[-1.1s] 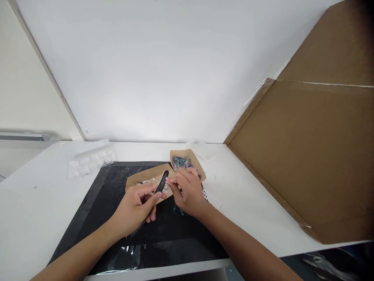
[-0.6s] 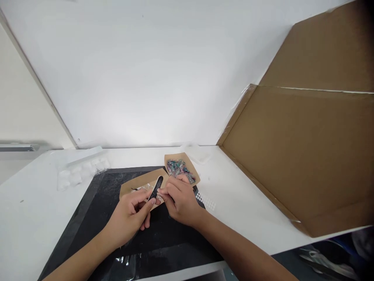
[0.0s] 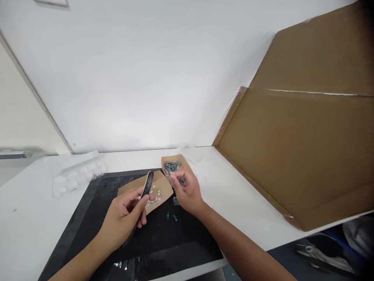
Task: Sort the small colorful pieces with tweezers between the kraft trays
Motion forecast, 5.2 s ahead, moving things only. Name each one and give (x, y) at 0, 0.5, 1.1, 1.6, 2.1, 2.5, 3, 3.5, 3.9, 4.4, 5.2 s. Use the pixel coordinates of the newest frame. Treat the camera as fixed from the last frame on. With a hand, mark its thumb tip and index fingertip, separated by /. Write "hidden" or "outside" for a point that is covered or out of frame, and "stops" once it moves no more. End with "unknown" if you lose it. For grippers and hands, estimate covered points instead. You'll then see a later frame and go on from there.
black nail file: (145, 193) (142, 189) (150, 194) stops
small artificial nail tip: (170, 176) (179, 168) (153, 195) (157, 187) (153, 197) (156, 188) (153, 195) (153, 195) (158, 189) stops
left hand: (150, 196)/(153, 193) (147, 193)/(150, 187) (155, 204)/(157, 196) (154, 200)/(157, 203) (154, 201)/(156, 209) (154, 201)/(155, 210) (154, 203)/(155, 214) (154, 203)/(155, 212) (154, 201)/(156, 207) stops
right hand: (173, 175)/(174, 177) (180, 169)/(180, 169) (156, 195)/(158, 198) (160, 190)/(159, 192) (157, 193)/(159, 200) (160, 189)/(161, 196) (158, 192)/(160, 198) (157, 193)/(160, 198) (160, 191)/(160, 192) stops

